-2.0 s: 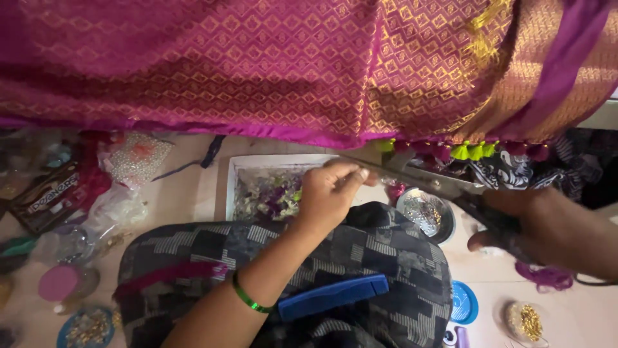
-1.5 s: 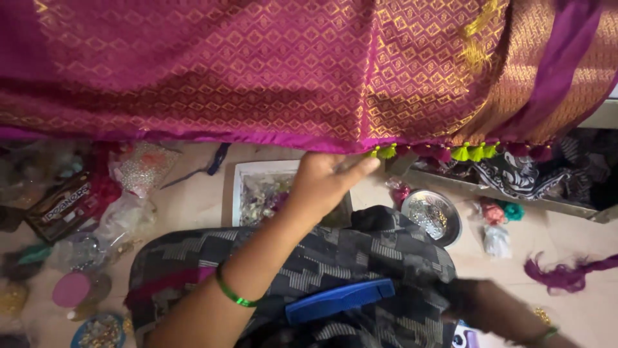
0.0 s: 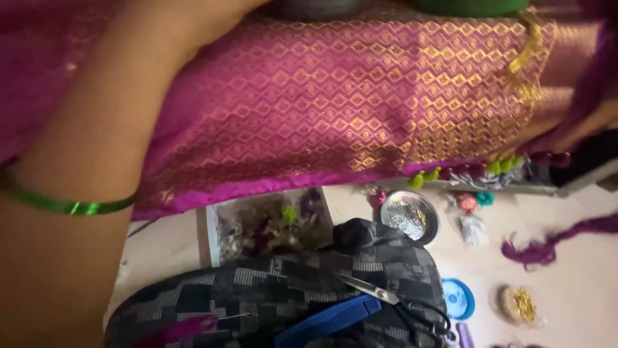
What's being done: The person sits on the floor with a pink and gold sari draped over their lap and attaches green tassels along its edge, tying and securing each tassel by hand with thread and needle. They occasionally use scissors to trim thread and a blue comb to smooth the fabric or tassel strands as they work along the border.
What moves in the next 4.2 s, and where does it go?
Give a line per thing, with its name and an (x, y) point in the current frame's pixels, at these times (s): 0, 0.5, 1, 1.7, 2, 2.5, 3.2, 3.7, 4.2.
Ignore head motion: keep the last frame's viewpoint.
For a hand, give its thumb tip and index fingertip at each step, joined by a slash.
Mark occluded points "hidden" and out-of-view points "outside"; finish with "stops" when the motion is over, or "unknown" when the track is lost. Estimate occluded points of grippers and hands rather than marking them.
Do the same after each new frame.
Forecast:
black-handled scissors: (398, 302) (398, 302) (377, 286) (380, 326) stops
blue comb: (328, 322) (328, 322) (328, 322) (327, 302) (381, 198) (411, 203) (480, 253) (444, 257) (453, 274)
magenta thread bundle with needle: (179, 332) (179, 332) (173, 322) (165, 309) (180, 286) (210, 239) (388, 257) (405, 271) (382, 296)

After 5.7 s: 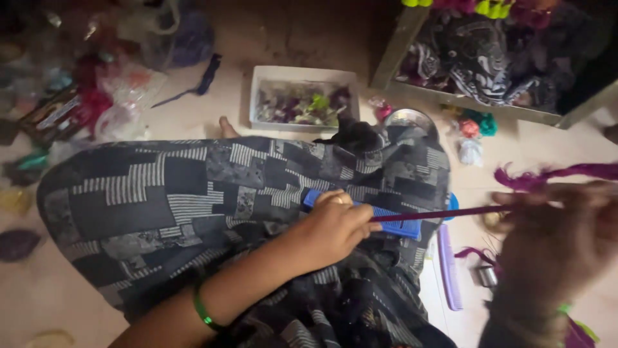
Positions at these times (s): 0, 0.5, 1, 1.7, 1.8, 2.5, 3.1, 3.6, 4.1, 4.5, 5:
magenta thread bundle with needle: (439, 214) (468, 215) (491, 215) (469, 217) (466, 217) (445, 219) (386, 178) (319, 103) (320, 98) (303, 93) (309, 101)
white tray of thread scraps: (303, 100) (303, 100) (303, 100) (281, 105) (263, 106) (272, 110) (196, 81) stops
pink and gold sari: outside outside outside outside outside outside outside outside outside (278, 2) (277, 8)
left hand: (375, 231)/(362, 227) (333, 190)/(319, 194) (329, 192)/(319, 186) (265, 146)/(275, 137) (261, 151)/(270, 144) (227, 113)/(228, 114) (303, 100)/(314, 79) (302, 47)/(312, 50) (296, 55)/(304, 48) (279, 53)/(282, 47) (284, 55)/(288, 46)

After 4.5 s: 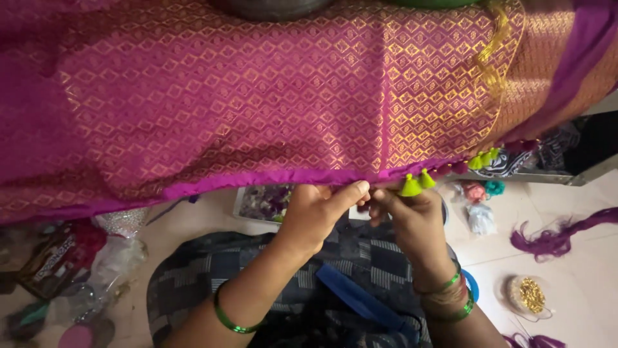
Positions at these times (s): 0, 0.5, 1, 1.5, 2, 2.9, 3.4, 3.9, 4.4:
magenta thread bundle with needle: (373, 207) (377, 212) (375, 212) (371, 212) (370, 209) (368, 203) (479, 80) (402, 254) (372, 179)
left hand: (360, 188)/(361, 181) (369, 193)/(371, 184) (372, 195)/(376, 189) (371, 191)/(375, 188) (380, 192)/(390, 184) (373, 164)/(390, 167) (367, 155)/(383, 156) (381, 195)/(383, 184) (368, 182)/(375, 182)
right hand: (380, 193)/(374, 191) (384, 198)/(380, 196) (386, 198)/(378, 198) (381, 193)/(385, 187) (396, 188)/(400, 180) (420, 151)/(428, 148) outside (424, 334)/(416, 333) (389, 159)/(370, 154)

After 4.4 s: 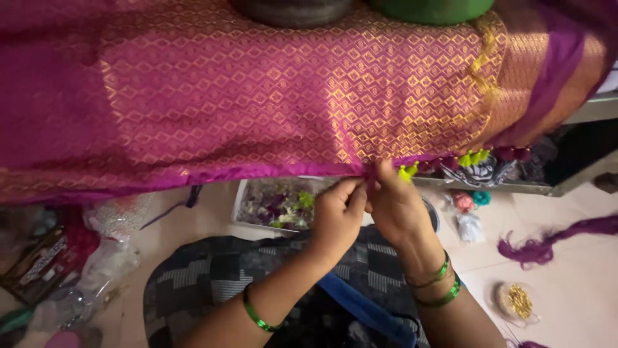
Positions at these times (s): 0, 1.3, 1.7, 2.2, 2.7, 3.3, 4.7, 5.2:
magenta thread bundle with needle: (370, 182) (372, 209) (360, 198) (361, 215) (367, 191) (349, 226) (342, 193) (346, 190)
pink and gold sari: (311, 102) (309, 101) (312, 101) (308, 105) (306, 106) (302, 102) (257, 116) (234, 112)
left hand: (365, 185)/(372, 185) (367, 176)/(375, 177) (371, 178)/(375, 177) (373, 181)/(375, 181) (364, 176)/(373, 181) (364, 184)/(371, 191) (349, 195)/(353, 186) (324, 199)/(326, 178)
right hand: (384, 163)/(368, 160) (383, 196)/(382, 195) (551, 77)/(546, 75) (505, 123)/(507, 126) (494, 245)/(483, 240) (368, 230)/(358, 193) (334, 187)/(320, 181) (322, 171)/(314, 164)

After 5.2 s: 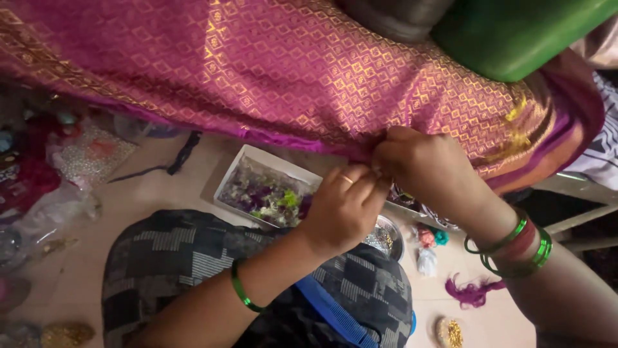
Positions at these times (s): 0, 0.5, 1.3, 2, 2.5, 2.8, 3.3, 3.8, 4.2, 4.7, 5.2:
magenta thread bundle with needle: (388, 192) (385, 190) (349, 219) (364, 190) (377, 191) (386, 191) (399, 192) (388, 194) (391, 195) (404, 193) (392, 209)
pink and gold sari: (319, 89) (320, 93) (320, 91) (321, 97) (332, 94) (338, 88) (361, 100) (370, 101) (369, 99) (376, 99) (369, 99)
left hand: (380, 193)/(389, 175) (378, 193)/(379, 188) (376, 195)/(378, 193) (375, 194)/(377, 192) (381, 192)/(376, 190) (389, 194)/(395, 182) (396, 200)/(393, 194) (403, 192)/(395, 189) (393, 181)/(388, 178) (405, 194)/(406, 189) (397, 194)/(396, 193)
right hand: (384, 167)/(378, 159) (413, 204)/(407, 193) (403, 195)/(400, 180) (404, 245)/(404, 236) (383, 187)/(374, 169) (385, 176)/(382, 161) (414, 195)/(413, 188) (408, 191)/(401, 191) (403, 191)/(400, 187) (426, 203)/(421, 195) (414, 197)/(420, 184)

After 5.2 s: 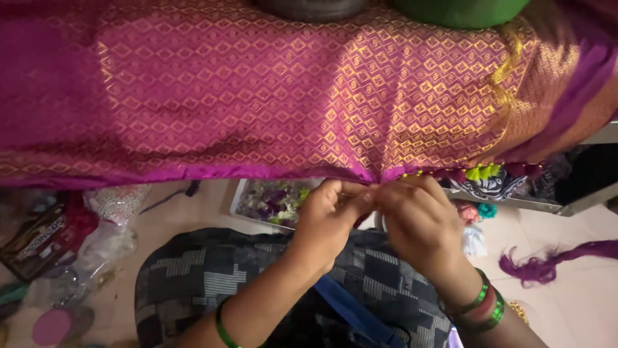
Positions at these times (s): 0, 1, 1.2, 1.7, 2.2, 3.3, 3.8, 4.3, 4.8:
magenta thread bundle with needle: (364, 215) (384, 197) (372, 193) (375, 211) (362, 201) (365, 200) (368, 206) (372, 212) (366, 165)
left hand: (373, 194)/(372, 193) (367, 209)/(369, 204) (371, 210)/(375, 203) (365, 193)/(376, 174) (360, 178)/(359, 177) (365, 194)/(361, 190) (381, 209)/(380, 207) (355, 184)/(354, 182) (363, 186)/(360, 183)
right hand: (383, 199)/(382, 186) (404, 181)/(398, 178) (391, 183)/(392, 178) (395, 199)/(395, 194) (405, 200)/(383, 189) (381, 192)/(374, 181) (393, 211)/(392, 199) (399, 196)/(402, 195) (403, 313)/(400, 301)

